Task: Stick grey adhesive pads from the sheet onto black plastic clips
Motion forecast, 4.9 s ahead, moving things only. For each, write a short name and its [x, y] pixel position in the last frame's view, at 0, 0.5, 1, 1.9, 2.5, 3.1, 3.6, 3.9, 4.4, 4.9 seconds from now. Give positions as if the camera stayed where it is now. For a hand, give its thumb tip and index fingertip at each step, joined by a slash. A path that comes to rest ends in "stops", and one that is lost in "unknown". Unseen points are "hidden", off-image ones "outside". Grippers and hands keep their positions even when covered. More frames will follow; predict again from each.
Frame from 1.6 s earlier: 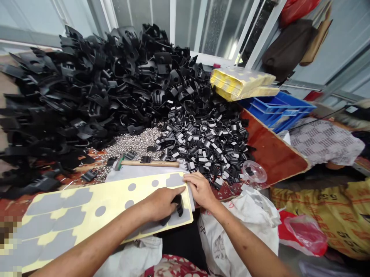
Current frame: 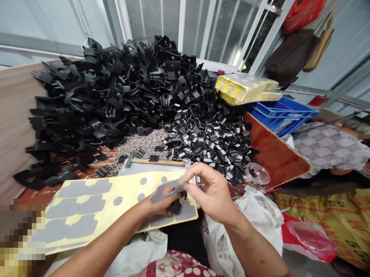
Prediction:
yellow backing sheet with grey pads: [119, 206] [119, 206] [119, 206] [119, 206] [151, 186] [160, 177] stops
black plastic clip: hidden [149, 187] [146, 187] [127, 206] [117, 242] hidden hidden hidden hidden hidden
black plastic clip: hidden hidden hidden hidden hidden [169, 144] [132, 189] [139, 180] [136, 185] [134, 188]
grey adhesive pad: [168, 191] [152, 201] [144, 201] [130, 220] hidden hidden hidden hidden hidden hidden
right hand: [185, 185]/[184, 184] [166, 191]/[167, 186] [160, 190]/[161, 188] [147, 210]/[141, 198] [169, 213]/[160, 192] [173, 144]/[169, 142] [144, 193]/[144, 182] [162, 204]/[154, 205] [158, 195]/[158, 190] [152, 192]/[152, 189]

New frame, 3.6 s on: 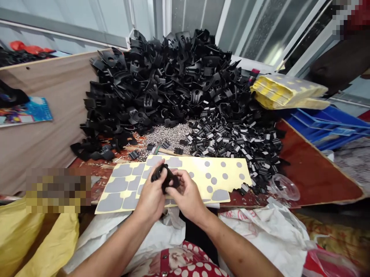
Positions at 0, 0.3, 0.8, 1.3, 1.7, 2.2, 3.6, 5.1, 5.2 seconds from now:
black plastic clip: [165, 176] [168, 169] [167, 173] [167, 176] [165, 176] [162, 182] hidden hidden hidden
black plastic clip: hidden hidden hidden hidden hidden hidden [149, 170] [159, 173] [160, 173]
grey adhesive pad: [171, 190] [170, 190] [176, 189] [168, 188] [166, 189] [166, 196] hidden hidden hidden
left hand: [169, 168]/[166, 161] [172, 169]/[167, 157] [170, 168]/[170, 160] [162, 170]/[170, 167] [162, 173]/[169, 168] [171, 186]/[164, 173] [149, 168]/[146, 159] [155, 168]/[162, 165] [155, 168]/[162, 165]
right hand: [174, 183]/[175, 172] [186, 196]/[179, 196] [187, 187]/[188, 182] [180, 183]/[181, 181] [179, 183]/[180, 182] [174, 191]/[172, 182] [159, 163]/[157, 166] [175, 179]/[175, 176] [174, 179]/[174, 176]

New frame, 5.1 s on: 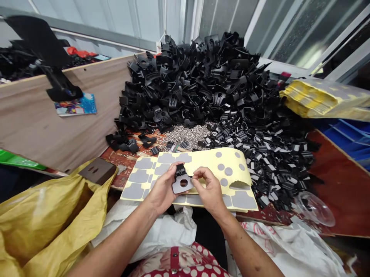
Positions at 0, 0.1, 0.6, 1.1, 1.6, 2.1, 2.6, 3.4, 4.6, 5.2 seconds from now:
yellow backing sheet with grey pads: [209, 163] [209, 163] [209, 163] [209, 163] [210, 176] [207, 178] [212, 177] [214, 177] [218, 176] [218, 176]
black plastic clip: [180, 172] [181, 171] [180, 172] [175, 178] [163, 224] hidden hidden hidden hidden hidden
black plastic clip: hidden hidden hidden hidden hidden [149, 140] [152, 131] [172, 159] [185, 172] [176, 177]
grey adhesive pad: hidden hidden hidden hidden [188, 162] [188, 162] [188, 162] [188, 163] [184, 185] [182, 188]
left hand: [178, 166]/[183, 164] [178, 166]/[183, 164] [179, 168]/[182, 164] [187, 183]/[179, 171] [156, 222]/[172, 204] [156, 138]/[146, 139] [157, 132]/[154, 125] [176, 158]/[170, 154] [182, 166]/[187, 162] [186, 180]/[177, 169]
right hand: [194, 179]/[195, 176] [194, 179]/[194, 177] [194, 180]/[193, 177] [189, 185]/[192, 176] [214, 185]/[216, 180] [218, 190]/[218, 186] [210, 172]/[203, 169] [201, 166]/[197, 164] [197, 181]/[197, 176] [190, 187]/[189, 176]

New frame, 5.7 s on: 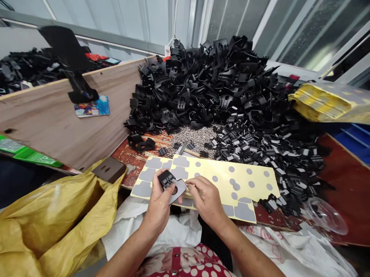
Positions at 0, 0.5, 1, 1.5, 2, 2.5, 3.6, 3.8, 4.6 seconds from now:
black plastic clip: [167, 181] [171, 183] [170, 181] [172, 184] [169, 185] [167, 186] [168, 208] hidden hidden
black plastic clip: hidden hidden hidden hidden hidden hidden [147, 143] [155, 133] [184, 164]
left hand: [176, 183]/[167, 173] [178, 186]/[169, 174] [180, 183]/[170, 174] [179, 185]/[172, 174] [182, 186]/[170, 176] [182, 188]/[169, 178] [160, 227]/[175, 208] [145, 203]/[148, 193] [191, 166]/[190, 156]
right hand: [191, 184]/[186, 187] [183, 195]/[182, 204] [187, 186]/[184, 181] [191, 183]/[188, 185] [189, 185]/[187, 188] [185, 186]/[183, 188] [146, 146]/[150, 139] [158, 135]/[153, 135] [185, 199]/[179, 199]

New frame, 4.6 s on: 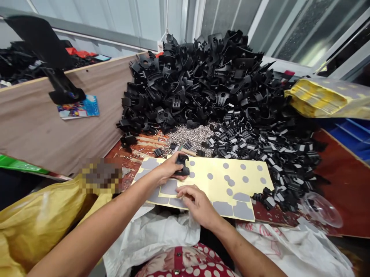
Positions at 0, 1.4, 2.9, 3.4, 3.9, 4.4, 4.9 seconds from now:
black plastic clip: [182, 165] [175, 176] hidden hidden hidden hidden hidden
black plastic clip: hidden hidden [200, 131] [173, 158] [176, 154] [180, 167] [177, 169]
grey adhesive pad: [169, 188] [178, 189] hidden hidden hidden hidden hidden
grey adhesive pad: hidden hidden [170, 173] [173, 175] [178, 183] [181, 180] [179, 183]
left hand: [188, 167]/[187, 156] [182, 181]/[176, 168] [153, 186]/[153, 174] [177, 159]/[174, 146] [181, 154]/[178, 145] [175, 162]/[182, 159] [183, 174]/[177, 161]
right hand: [183, 201]/[177, 202] [188, 185]/[185, 185] [196, 132]/[195, 127] [187, 179]/[180, 178] [190, 186]/[189, 180] [192, 176]/[193, 174] [189, 179]/[186, 176]

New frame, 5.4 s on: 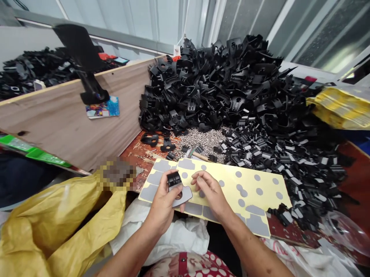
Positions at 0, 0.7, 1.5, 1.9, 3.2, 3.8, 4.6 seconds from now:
yellow backing sheet with grey pads: [232, 185] [232, 185] [232, 185] [243, 187] stops
black plastic clip: [174, 181] [169, 222] hidden hidden hidden hidden hidden
black plastic clip: hidden [165, 141] [180, 193] [191, 194] [185, 178] [186, 178] [179, 198]
grey adhesive pad: [186, 164] [186, 164] [186, 164] [186, 164] [187, 191] [186, 190] [190, 207]
left hand: [184, 184]/[176, 172] [172, 222]/[183, 207] [186, 195]/[189, 177] [193, 194]/[200, 178] [181, 173]/[187, 165] [181, 174]/[188, 166] [193, 201]/[180, 184]
right hand: [196, 178]/[192, 180] [169, 140]/[163, 135] [200, 175]/[192, 168] [205, 170]/[197, 168] [199, 185]/[197, 175] [199, 184]/[196, 178] [205, 197]/[204, 184]

